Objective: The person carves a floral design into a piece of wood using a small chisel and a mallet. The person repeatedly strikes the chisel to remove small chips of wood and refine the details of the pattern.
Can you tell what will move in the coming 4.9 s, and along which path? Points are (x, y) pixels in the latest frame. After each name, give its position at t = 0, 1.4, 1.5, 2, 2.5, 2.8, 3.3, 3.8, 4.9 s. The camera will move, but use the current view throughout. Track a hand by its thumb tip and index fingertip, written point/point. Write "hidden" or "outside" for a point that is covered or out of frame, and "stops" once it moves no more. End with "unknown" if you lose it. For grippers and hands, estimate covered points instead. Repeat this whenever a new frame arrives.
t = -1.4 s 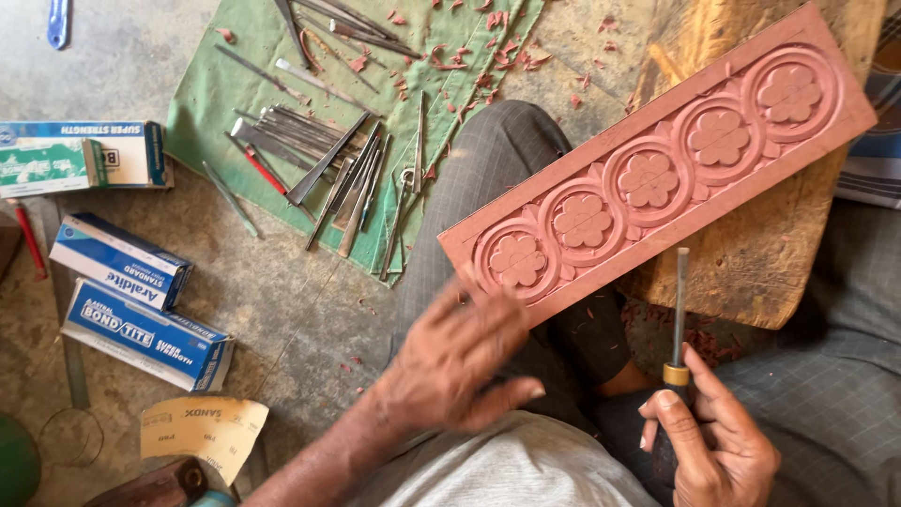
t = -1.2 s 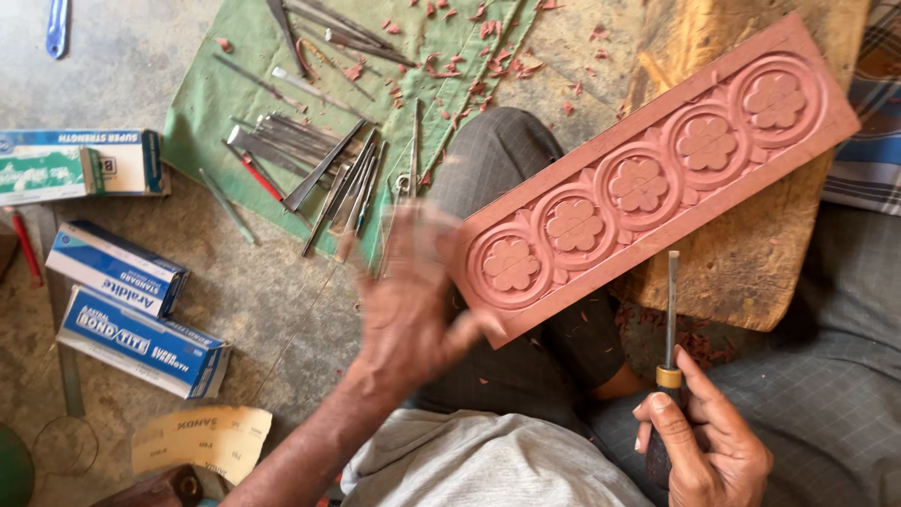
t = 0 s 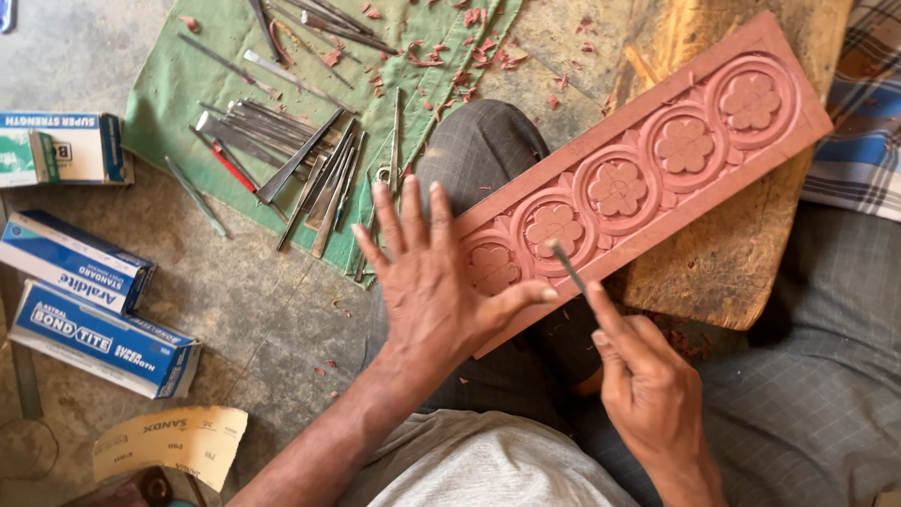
small chisel with dark handle and brass ferrule: (601, 310) (576, 300) (580, 285) (576, 318) (545, 338) (543, 339) (544, 354) (549, 355) (567, 393)
left hand: (549, 296)/(429, 191) (545, 273)/(431, 189) (537, 266)/(432, 188) (537, 289)/(439, 193) (532, 291)/(441, 197) (531, 288)/(441, 197) (531, 291)/(441, 197) (530, 295)/(438, 198) (541, 312)/(532, 333)
right hand: (600, 336)/(598, 284) (579, 328)/(562, 278) (583, 318)/(569, 268) (578, 351)/(568, 291) (537, 365)/(538, 300) (532, 360)/(532, 301) (526, 361)/(527, 302) (539, 362)/(529, 306) (558, 418)/(576, 379)

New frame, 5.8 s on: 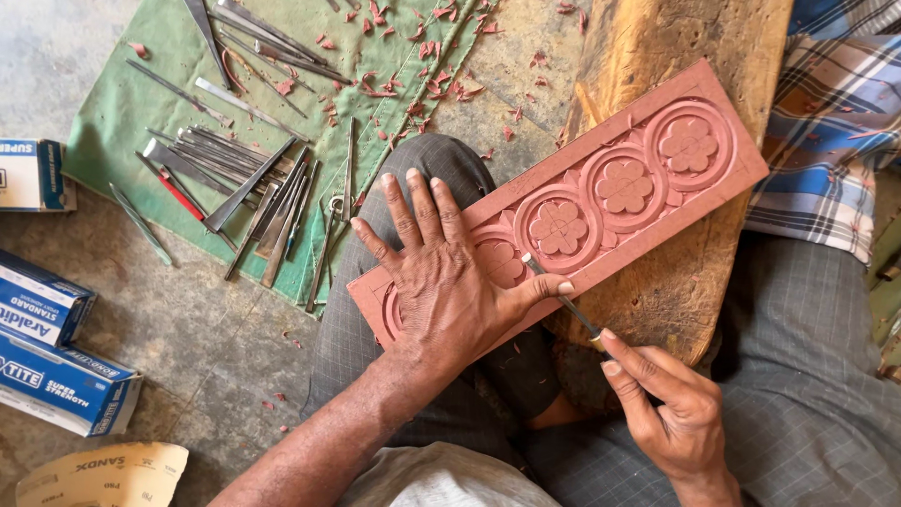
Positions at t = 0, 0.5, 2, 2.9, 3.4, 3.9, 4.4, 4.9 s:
small chisel with dark handle and brass ferrule: (598, 338) (610, 342) (618, 327) (613, 327) (611, 325) (617, 318) (603, 333) (591, 317)
left hand: (563, 288)/(426, 185) (561, 287)/(430, 181) (562, 274)/(447, 198) (569, 286)/(447, 194) (563, 278)/(451, 195) (567, 286)/(452, 199) (566, 287)/(454, 201) (558, 268)/(461, 200)
right hand: (610, 364)/(610, 327) (623, 373)/(622, 334) (631, 352)/(628, 317) (624, 354)/(622, 317) (621, 352)/(621, 315) (624, 344)/(627, 307) (613, 364)/(612, 324) (602, 341)/(606, 305)

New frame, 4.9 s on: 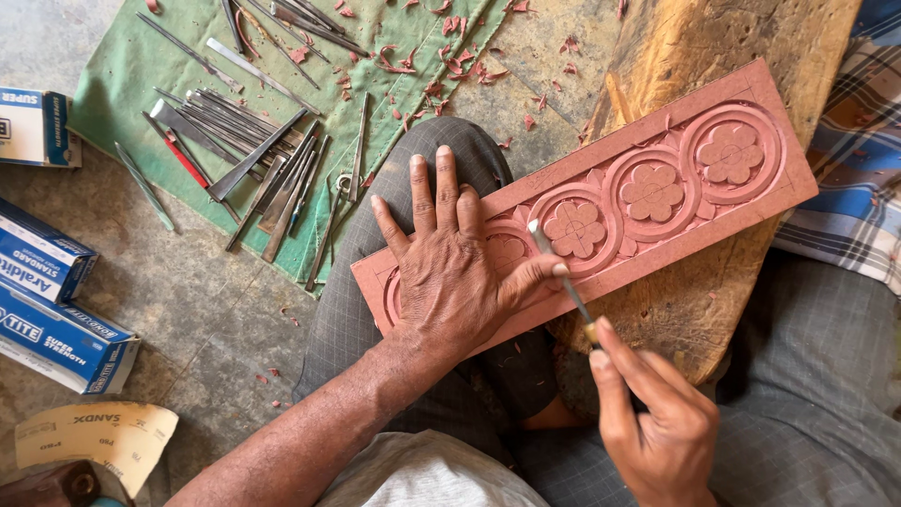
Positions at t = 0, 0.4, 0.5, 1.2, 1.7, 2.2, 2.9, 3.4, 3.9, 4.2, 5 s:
reddish carved wooden panel: (576, 228) (573, 226) (573, 227) (575, 227) (570, 228) (571, 268) stops
small chisel with dark handle and brass ferrule: (593, 330) (595, 345) (596, 346) (592, 342) (611, 315) (588, 381) (585, 385) (583, 384) (582, 393) (584, 399) (575, 373)
left hand: (564, 276)/(469, 194) (570, 294)/(464, 179) (570, 292)/(464, 180) (563, 279)/(470, 186) (557, 267)/(467, 189) (531, 269)/(481, 258) (559, 331)/(475, 267) (556, 328)/(475, 271) (561, 348)/(475, 271) (561, 346)/(476, 268) (559, 321)/(481, 264)
right hand: (601, 356)/(609, 319) (600, 371)/(609, 335) (601, 371)/(609, 336) (598, 364)/(607, 328) (610, 352)/(623, 313) (595, 406)/(607, 372) (591, 411)/(596, 376) (587, 406)/(595, 370) (588, 419)/(599, 382) (588, 425)/(598, 389) (578, 401)/(591, 366)

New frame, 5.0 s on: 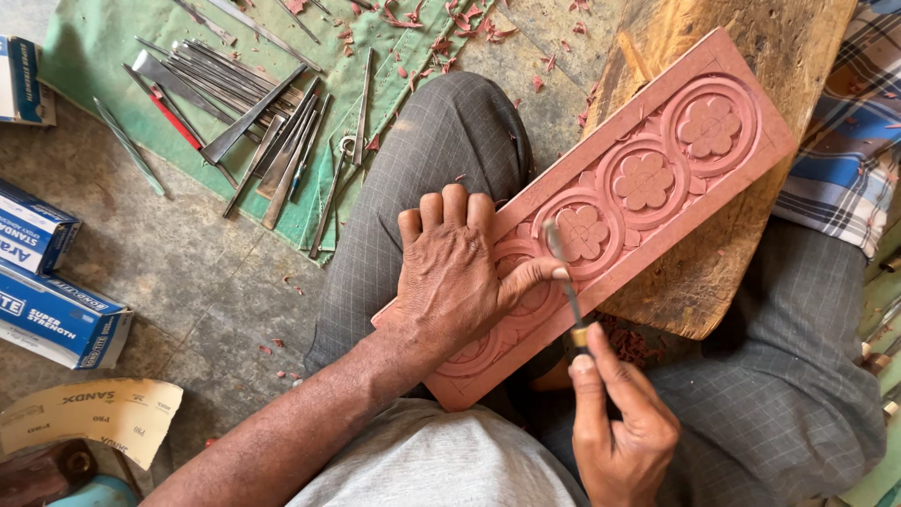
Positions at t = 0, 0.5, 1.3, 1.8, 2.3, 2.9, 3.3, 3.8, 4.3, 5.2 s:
reddish carved wooden panel: (579, 234) (599, 242) (606, 248) (606, 247) (604, 237) (610, 244) (611, 245) (610, 247) (610, 232) (605, 261)
small chisel with dark handle and brass ferrule: (580, 334) (613, 366) (601, 364) (599, 364) (590, 348) (599, 366) (596, 367) (593, 358) (613, 308) (589, 380)
left hand: (567, 283)/(485, 227) (571, 255)/(510, 230) (591, 303)/(513, 254) (589, 292)/(512, 254) (585, 275)/(514, 247) (592, 311)/(512, 258) (593, 303)/(512, 257) (595, 291)/(516, 259) (591, 267)/(515, 247) (586, 316)/(514, 265)
right hand: (583, 361)/(597, 327) (616, 389)/(633, 357) (603, 391)/(618, 357) (598, 390)/(615, 357) (587, 368)/(605, 336) (599, 390)/(616, 355) (596, 392)/(614, 360) (591, 385)/(607, 352) (610, 328)/(632, 295) (588, 407)/(606, 372)

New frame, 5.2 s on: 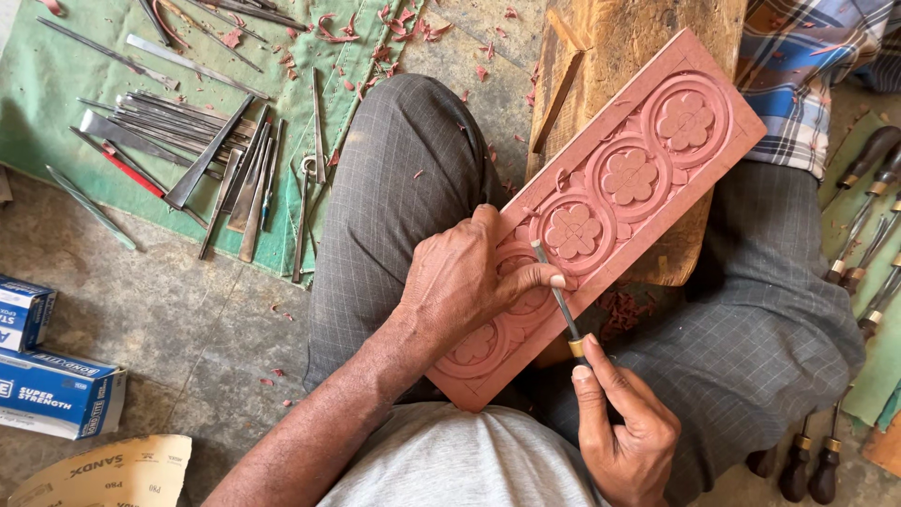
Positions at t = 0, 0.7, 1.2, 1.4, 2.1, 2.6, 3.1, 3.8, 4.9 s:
small chisel with dark handle and brass ferrule: (577, 345) (576, 344) (580, 317) (600, 312) (575, 348) (570, 338) (583, 292) (579, 354) (576, 345)
left hand: (564, 285)/(488, 249) (564, 276)/(490, 247) (559, 258)/(493, 244) (565, 280)/(492, 250) (562, 276)/(493, 249) (556, 265)/(495, 248) (553, 254)/(494, 242) (572, 292)/(498, 256) (567, 279)/(498, 257)
right hand: (581, 370)/(592, 335) (579, 368)/(590, 335) (582, 344)/(598, 307) (603, 342)/(618, 306) (575, 371)/(589, 337) (566, 362)/(579, 328) (583, 318)/(601, 279) (582, 380)/(595, 345) (576, 368)/(591, 335)

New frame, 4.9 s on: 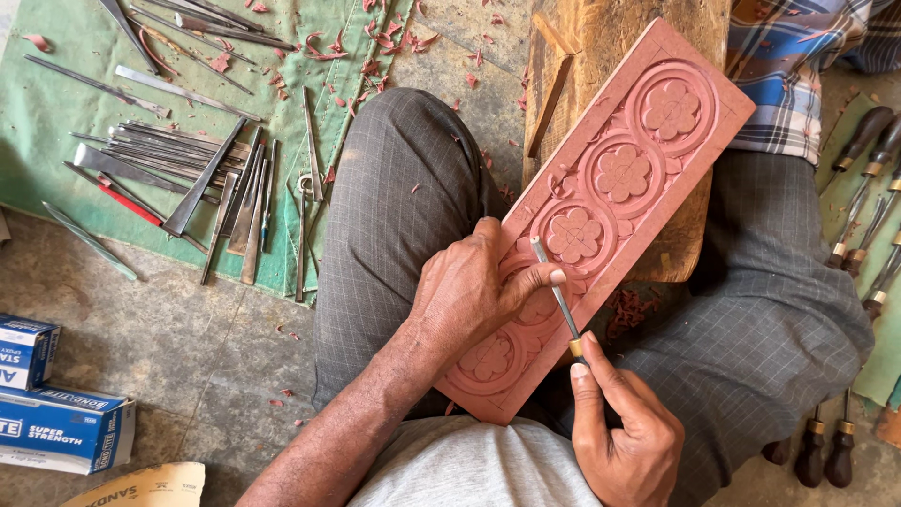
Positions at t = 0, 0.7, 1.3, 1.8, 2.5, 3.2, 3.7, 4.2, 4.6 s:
small chisel with dark handle and brass ferrule: (577, 345) (578, 325) (578, 345) (573, 331) (573, 332) (579, 317) (576, 341) (572, 336) (570, 332)
left hand: (564, 280)/(493, 262) (559, 265)/(492, 263) (561, 285)/(493, 261) (554, 269)/(493, 260) (556, 269)/(492, 259) (555, 258)/(490, 258) (561, 286)/(494, 261) (561, 278)/(491, 261) (557, 269)/(490, 262)
right hand: (579, 368)/(591, 334) (579, 351)/(593, 315) (577, 368)/(588, 335) (572, 358)/(582, 322) (573, 357)/(585, 321) (585, 342)/(597, 307) (577, 367)/(586, 331) (572, 361)/(583, 325) (570, 358)/(581, 321)

